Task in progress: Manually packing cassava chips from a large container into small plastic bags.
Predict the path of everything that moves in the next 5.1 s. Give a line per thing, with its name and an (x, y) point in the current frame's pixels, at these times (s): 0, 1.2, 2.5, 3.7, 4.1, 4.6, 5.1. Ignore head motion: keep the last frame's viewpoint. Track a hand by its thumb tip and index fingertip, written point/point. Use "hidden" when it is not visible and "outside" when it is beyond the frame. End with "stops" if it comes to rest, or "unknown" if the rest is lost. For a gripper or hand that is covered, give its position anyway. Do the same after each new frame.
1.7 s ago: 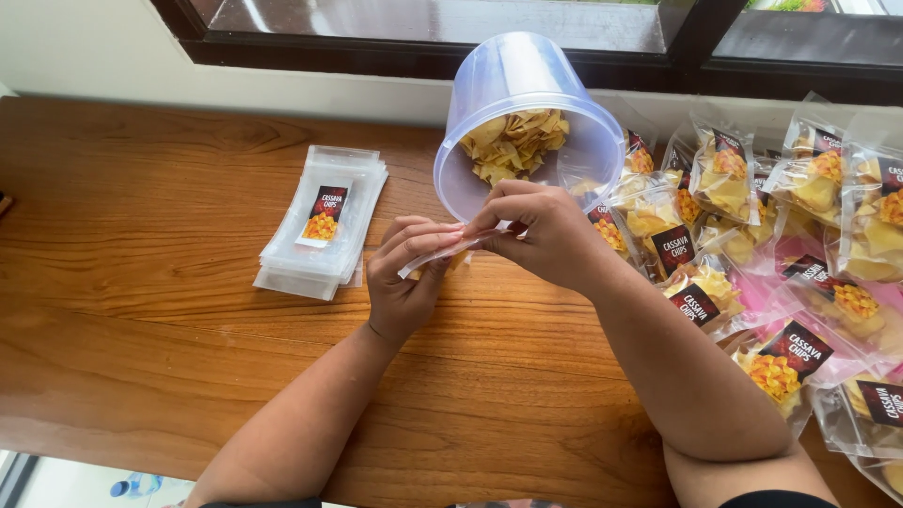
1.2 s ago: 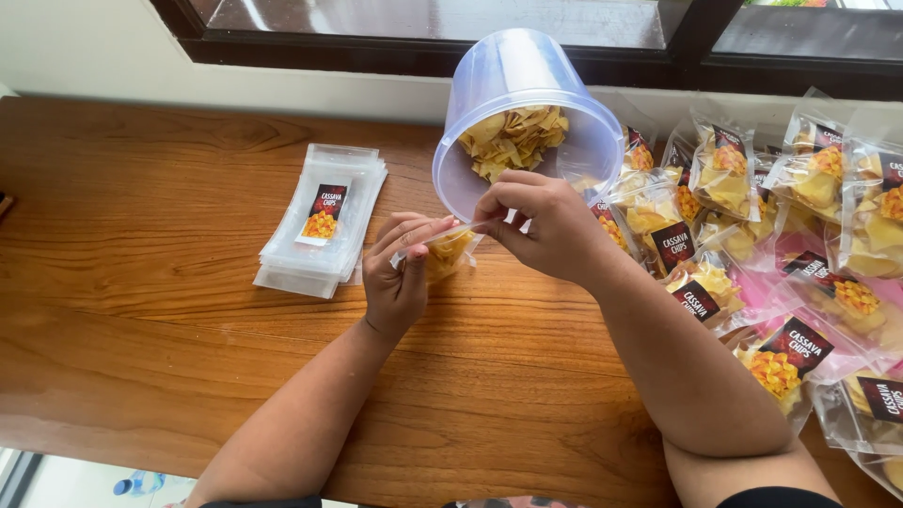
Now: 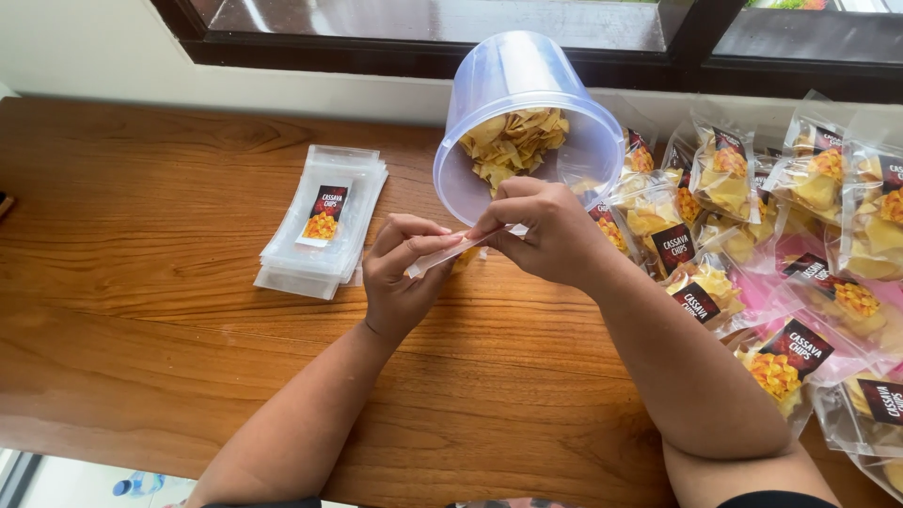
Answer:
filled clear bag of cassava chips: (454, 254) outside (830, 239) stops
clear labeled zip bag: (325, 214) (368, 224) (605, 303) (590, 330) (567, 359) (552, 373) (530, 329)
translucent plastic bucket of chips: (525, 128) (525, 128) (525, 128) (526, 153) (538, 183) (547, 199) (559, 216)
left hand: (457, 245)/(461, 238) (420, 241)/(352, 196) (580, 329)/(574, 328) (480, 237)/(474, 233) (481, 267)/(480, 241) (479, 277)/(473, 250) (512, 290)/(469, 253)
right hand: (474, 239)/(482, 241) outside (670, 293)/(661, 269) (649, 310)/(644, 295) (622, 346)/(620, 329) (610, 358)/(622, 351) (568, 326)/(577, 343)

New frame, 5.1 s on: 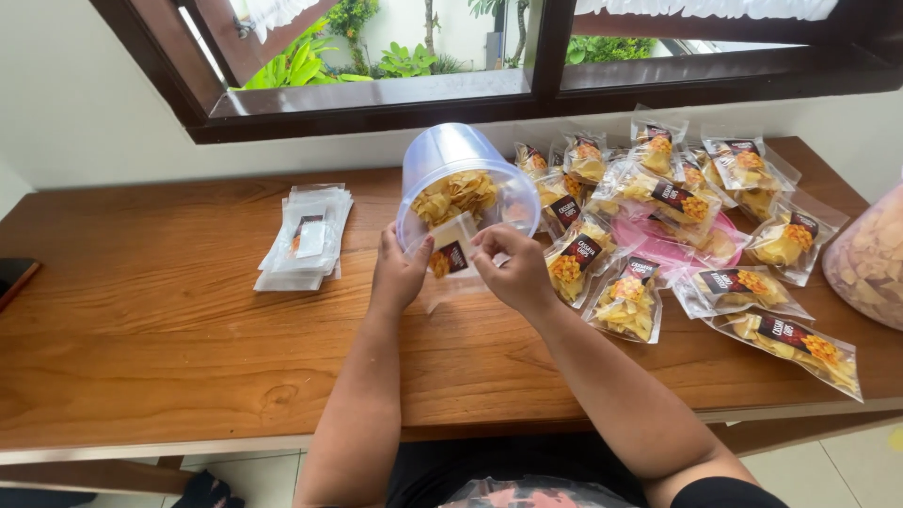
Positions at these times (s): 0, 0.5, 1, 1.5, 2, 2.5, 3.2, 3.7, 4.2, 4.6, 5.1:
clear labeled zip bag: (451, 260) (446, 255) (442, 261) (441, 258) (435, 263) (435, 260) (430, 265) (441, 271) (463, 265) (462, 277) (392, 264)
translucent plastic bucket of chips: (464, 192) (441, 197) (441, 197) (441, 197) (441, 197) (441, 197) (441, 197) (441, 197) (441, 197) (441, 197) (463, 196)
left hand: (438, 242)/(408, 229) (443, 250)/(434, 260) (469, 263)/(459, 280) (465, 260)/(463, 275) (469, 271)/(463, 284) (469, 267)/(456, 284) (486, 271)/(478, 282) (502, 295)/(481, 227) (480, 292)/(458, 224) (500, 315)/(492, 246) (420, 253)/(355, 188)
right hand: (478, 256)/(485, 264) (486, 261)/(497, 280) (464, 291)/(471, 278) (472, 279)/(475, 271) (468, 283)/(468, 283) (483, 270)/(488, 284) (482, 270)/(476, 285) (481, 274)/(476, 249) (494, 282)/(490, 262) (484, 298)/(485, 286) (499, 242)/(501, 216)

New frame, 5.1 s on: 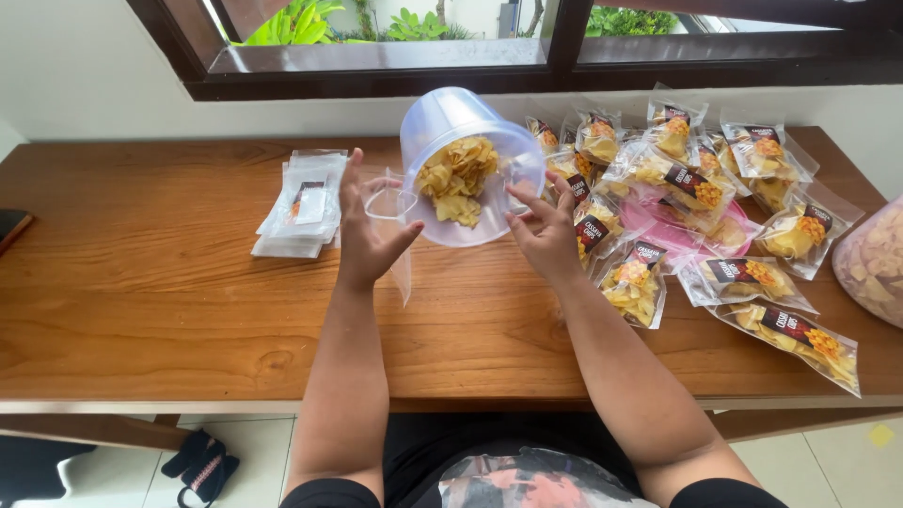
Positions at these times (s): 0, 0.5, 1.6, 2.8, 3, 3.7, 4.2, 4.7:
clear labeled zip bag: (394, 233) (438, 258) (434, 258) (437, 253) (437, 253) (434, 253) (448, 255) (445, 253)
translucent plastic bucket of chips: (470, 167) (495, 168) (498, 181) stops
handful of yellow cassava chips: hidden hidden hidden (496, 183) (501, 190) (475, 226) hidden hidden
left hand: (423, 222)/(358, 151) (477, 262)/(460, 212) (471, 253)/(454, 207) (490, 248)/(448, 202) (492, 247)/(447, 200) (488, 261)/(460, 207) (496, 251)/(452, 205) (493, 250)/(450, 203)
right hand: (505, 217)/(508, 189) (554, 189)/(559, 176) (483, 216)/(463, 180) (498, 179)/(511, 171) (502, 187)/(512, 176) (484, 218)/(485, 213) (502, 236)/(497, 188) (503, 202)/(498, 176)

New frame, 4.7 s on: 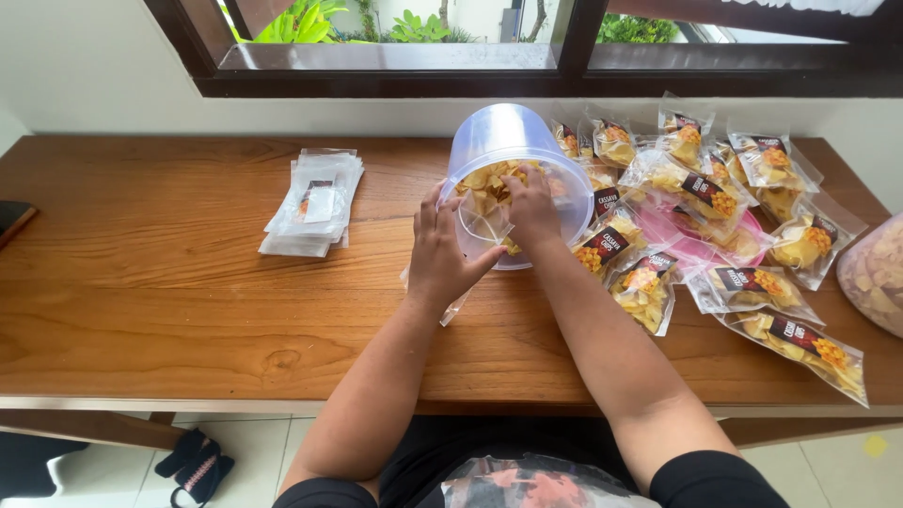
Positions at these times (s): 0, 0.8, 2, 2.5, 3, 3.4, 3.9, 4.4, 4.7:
handful of yellow cassava chips: hidden hidden (499, 185) (502, 187) (490, 203) (488, 216) (487, 233) hidden hidden
right hand: (511, 205)/(507, 179) (508, 197)/(508, 189) (508, 175)/(514, 179) (525, 174)/(525, 178) (499, 196)/(503, 194) (491, 218)/(498, 217) (488, 219)/(497, 208) (502, 256)/(498, 200) (521, 229)/(500, 181)

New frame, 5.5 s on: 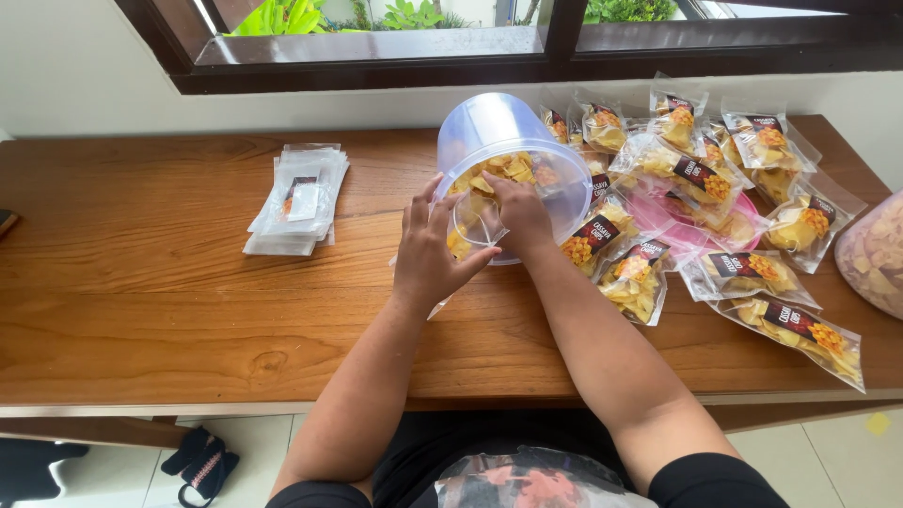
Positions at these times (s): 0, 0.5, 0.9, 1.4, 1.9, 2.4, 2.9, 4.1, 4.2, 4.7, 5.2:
clear labeled zip bag: (449, 250) (449, 254) (448, 255) (446, 255) (446, 256) (442, 255) (431, 257) stops
handful of yellow cassava chips: hidden hidden hidden hidden hidden (490, 186) (497, 188) (481, 190) (482, 195) (474, 212) (474, 205)
left hand: (499, 252)/(460, 199) (499, 254)/(461, 201) (498, 255)/(458, 201) (496, 254)/(457, 200) (496, 256)/(455, 201) (495, 257)/(455, 199) (489, 256)/(446, 201) stops
right hand: (489, 206)/(484, 175) (488, 206)/(482, 183) (489, 206)/(481, 187) (509, 231)/(487, 185) (501, 209)/(482, 185) (491, 191)/(490, 172) (491, 186)/(500, 171) (471, 204)/(482, 187) (466, 206)/(477, 191) (469, 232)/(473, 215) (480, 204)/(487, 197)

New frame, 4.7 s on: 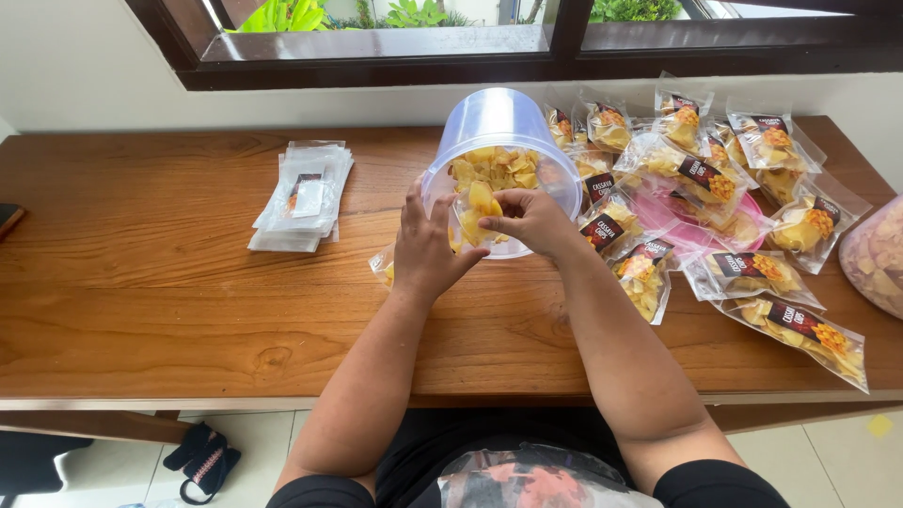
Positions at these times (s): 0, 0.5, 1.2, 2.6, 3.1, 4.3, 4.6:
clear labeled zip bag: (430, 250) (434, 250) (434, 249) (419, 250) (450, 243) (441, 269) (440, 269)
left hand: (486, 248)/(453, 198) (490, 247)/(452, 197) (490, 252)/(452, 198) (480, 249)/(453, 208) (493, 247)/(451, 193) (464, 251)/(470, 199) (461, 241)/(467, 193)
right hand: (474, 229)/(478, 212) (485, 201)/(493, 193) (490, 196)/(497, 181) (482, 219)/(460, 230) (498, 233)/(499, 219) (480, 221)/(468, 192) (478, 215)/(472, 193)

